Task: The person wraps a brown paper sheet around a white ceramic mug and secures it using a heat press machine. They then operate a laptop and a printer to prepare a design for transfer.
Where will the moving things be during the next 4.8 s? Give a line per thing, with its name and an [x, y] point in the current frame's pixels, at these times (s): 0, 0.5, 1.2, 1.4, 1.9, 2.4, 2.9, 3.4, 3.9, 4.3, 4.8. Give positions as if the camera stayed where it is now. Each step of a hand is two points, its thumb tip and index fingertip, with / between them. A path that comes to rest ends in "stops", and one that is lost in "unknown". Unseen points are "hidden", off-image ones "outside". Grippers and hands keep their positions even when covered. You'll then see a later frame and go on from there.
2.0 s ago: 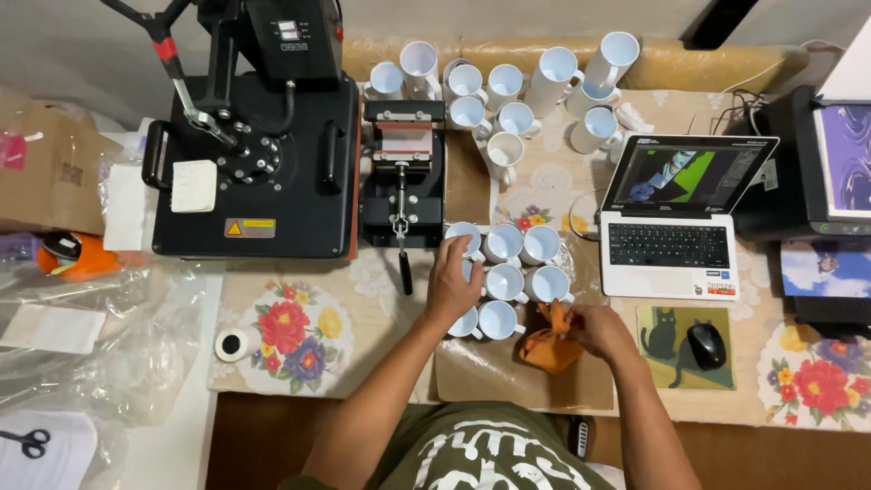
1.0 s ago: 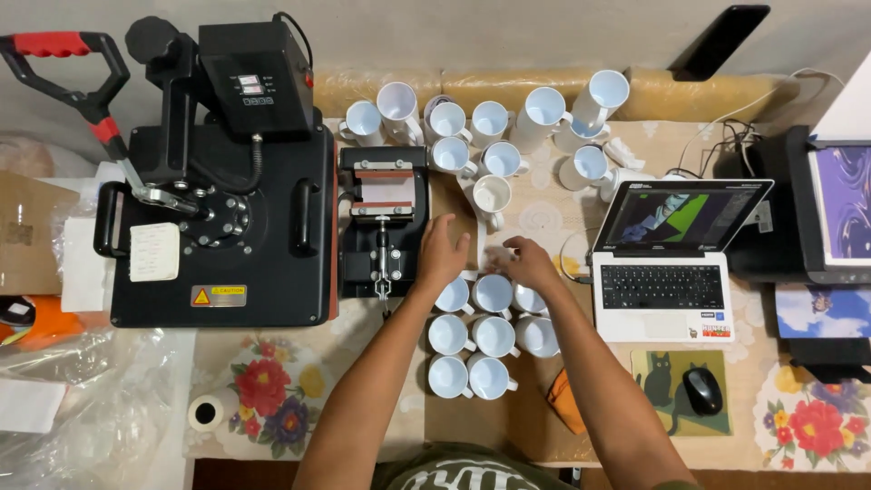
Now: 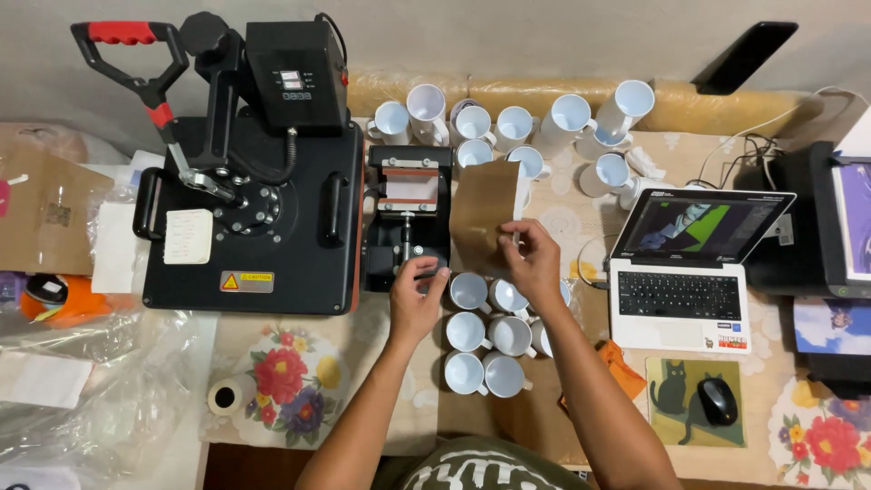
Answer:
brown paper sheet with white backing: [486, 218] [464, 287] [466, 298] [451, 291] [444, 305] [448, 309] [457, 308] [460, 296] [457, 310] [453, 315] [461, 308]
white ceramic mug: [525, 163] [525, 163] [525, 163] [525, 163] [525, 163] [521, 166] [547, 176] [491, 292] [458, 360] [449, 387] [449, 394]
left hand: [445, 272]/[435, 263] [452, 282]/[448, 254] [462, 299]/[462, 286] [454, 291]/[452, 283] [442, 298]/[437, 287] [444, 301]/[442, 292] [451, 301]/[448, 292] [469, 305]/[464, 299] [457, 323]/[456, 316] [448, 339]/[448, 328] [443, 340]/[436, 341]
right hand: [503, 239]/[504, 229] [488, 312]/[493, 290] [481, 318]/[480, 291] [488, 311]/[488, 289] [554, 217]/[559, 198] [527, 190]/[543, 165] [548, 201]/[559, 182] [496, 316]/[521, 316] [479, 379]/[493, 379] [484, 400]/[496, 403] [481, 396]/[482, 408]

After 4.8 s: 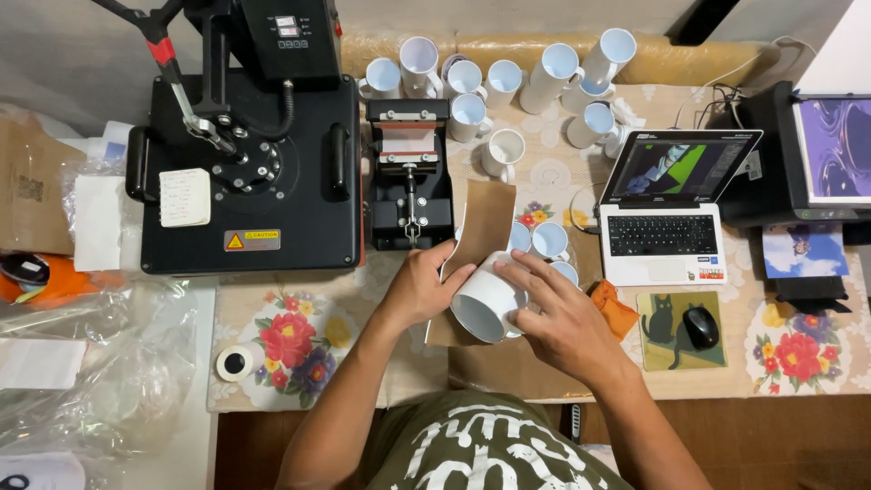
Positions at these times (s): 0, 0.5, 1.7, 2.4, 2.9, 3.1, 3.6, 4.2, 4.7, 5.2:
brown paper sheet with white backing: [476, 245] [484, 240] [477, 235] [475, 261] [481, 268] [481, 268] [481, 274] [483, 282] [489, 278] [487, 240]
white ceramic mug: [490, 299] [494, 299] [486, 283] [486, 279] [494, 282] [493, 280] [498, 275] stops
left hand: [465, 270]/[457, 273] [467, 267]/[460, 270] [454, 255]/[448, 261] [469, 274]/[474, 259] [471, 284]/[480, 268] [470, 281]/[480, 264] [472, 282]/[486, 262] [471, 284]/[480, 266] [474, 286]/[479, 270] [477, 282]/[472, 266]
right hand: [510, 313]/[516, 319] [507, 307]/[528, 318] [514, 296]/[518, 294] [503, 288]/[519, 280] [499, 273]/[524, 288] [484, 290]/[521, 291] [509, 265]/[530, 285] [515, 283]/[522, 265] [513, 278]/[517, 263] [473, 310]/[521, 267]

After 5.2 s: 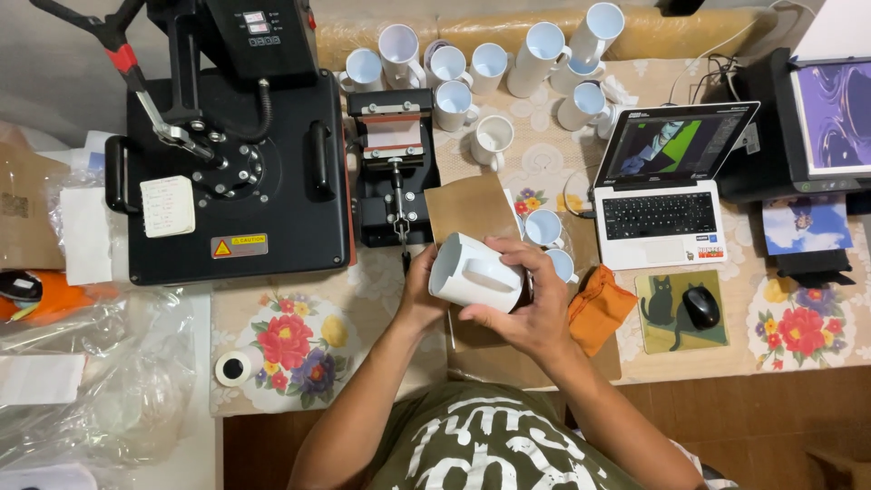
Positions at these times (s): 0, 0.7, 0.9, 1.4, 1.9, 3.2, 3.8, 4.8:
brown paper sheet with white backing: [476, 234] [466, 226] [468, 229] [477, 251] [490, 253] [511, 246] [464, 256] [468, 271]
white ceramic mug: [474, 274] [469, 285] [470, 287] [491, 293] [488, 291] [493, 258] [479, 253] [487, 274]
left hand: [469, 277]/[462, 261] [452, 258]/[458, 265] [468, 258]/[474, 262] [466, 266]/[478, 253] [453, 249]/[484, 249] [510, 312]/[506, 260] [451, 254]/[489, 240] [460, 272]/[495, 242]
right hand: [460, 310]/[507, 263] [458, 327]/[511, 296] [456, 332]/[499, 272] [485, 321]/[504, 257] [477, 322]/[494, 260] [489, 290]/[521, 244] [466, 323]/[498, 255] [475, 342]/[511, 270]

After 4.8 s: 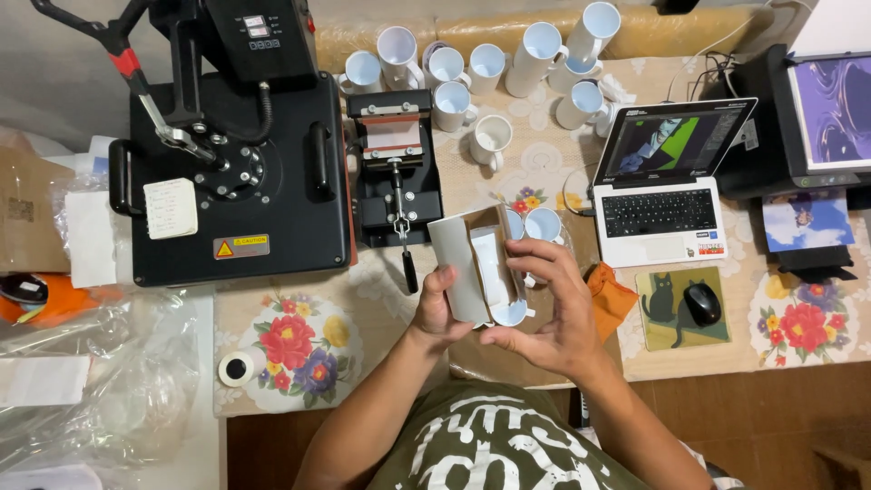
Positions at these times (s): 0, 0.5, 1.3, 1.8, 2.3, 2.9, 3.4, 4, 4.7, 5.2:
brown paper sheet with white backing: [467, 265] [467, 270] [468, 275] [471, 274] [465, 275] [460, 279] [455, 272] [444, 273] [434, 277] [473, 253]
white ceramic mug: [486, 268] [479, 273] [475, 275] [476, 276] [470, 275] [466, 276] [459, 270] [448, 270] [435, 273] [472, 249]
left hand: [459, 267]/[494, 237] [472, 280]/[480, 236] [471, 293]/[473, 241] [475, 295]/[471, 238] [469, 294]/[462, 233] [472, 304]/[471, 237] [482, 299]/[473, 238] [480, 294]/[456, 233] [467, 310]/[430, 244] [340, 106]/[288, 77]
right hand: [474, 335]/[509, 263] [504, 286]/[516, 275] [503, 290]/[520, 275] [504, 293]/[524, 271] [498, 293]/[518, 274] [494, 302]/[516, 287] [490, 300]/[504, 289] [476, 301]/[497, 288] [452, 301]/[480, 298] [479, 280]/[509, 282]

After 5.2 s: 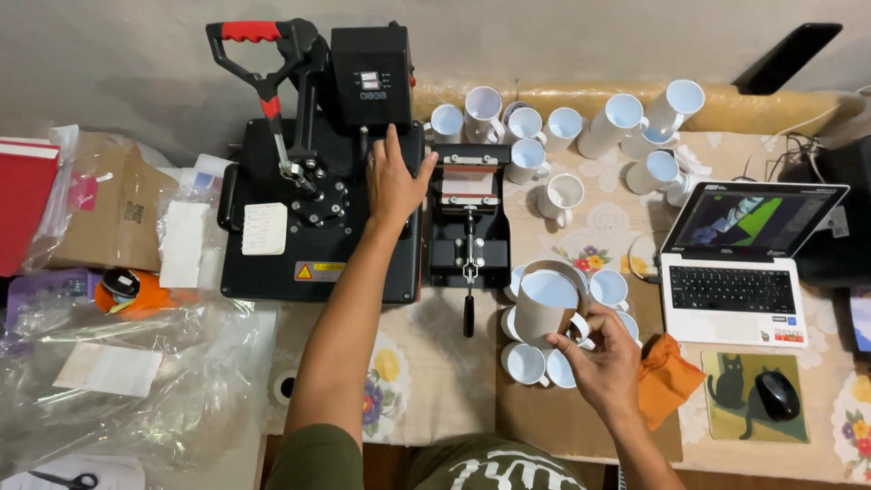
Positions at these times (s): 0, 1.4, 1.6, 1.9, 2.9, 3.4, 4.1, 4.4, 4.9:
brown paper sheet with white backing: [547, 308] [559, 264] [567, 261] [561, 265] [561, 255] [539, 199] [517, 187] [511, 186] [500, 186]
white ceramic mug: [547, 304] [559, 261] [567, 259] [562, 263] [564, 255] [543, 200] [521, 188] [514, 186] [503, 184]
left hand: [433, 154]/[390, 124] [415, 131]/[379, 106] [436, 178]/[414, 156] [479, 310]/[471, 292] [481, 296]/[474, 306] [483, 299]/[475, 310] stops
right hand: [551, 336]/[582, 342] [559, 291]/[588, 294] [563, 289]/[594, 293] [560, 284]/[588, 286] [559, 274]/[585, 270] [552, 220]/[562, 203] [529, 209]/[538, 189] [523, 211]/[528, 190] [523, 210]/[520, 189]

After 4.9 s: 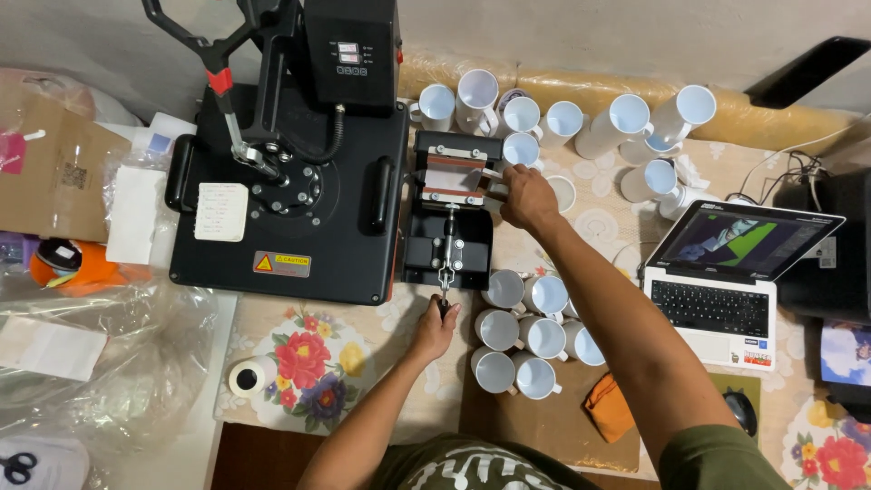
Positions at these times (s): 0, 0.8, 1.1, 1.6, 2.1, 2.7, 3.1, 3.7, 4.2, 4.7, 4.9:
brown paper sheet with white backing: [486, 184] [466, 182] [460, 182] [453, 181] [449, 181] [444, 179] [462, 169] stops
white ceramic mug: [489, 182] [470, 180] [464, 181] [456, 179] [451, 179] [447, 178] [465, 167] stops
mug press lever with black grip: [444, 309] [444, 309] [444, 309] [443, 309] [442, 310] [441, 311] [444, 314] [452, 208] [453, 195] [467, 208] [487, 216]
left hand: [456, 304]/[448, 312] [457, 305]/[448, 312] [456, 305]/[447, 311] [456, 305]/[447, 309] [456, 305]/[446, 310] [457, 311]/[445, 315] [462, 343]/[435, 297] [474, 205]/[455, 204] [471, 191]/[453, 180] [478, 241]/[453, 204] [543, 371]/[535, 342]
right hand: [508, 210]/[507, 187] [497, 203]/[493, 184] [494, 199]/[488, 182] [483, 192]/[470, 174] [463, 189]/[463, 175] [459, 188]/[456, 174] [503, 186]/[519, 152] [528, 360]/[537, 339] [521, 410]/[524, 396] [574, 431]/[581, 416] [596, 421]/[622, 409]

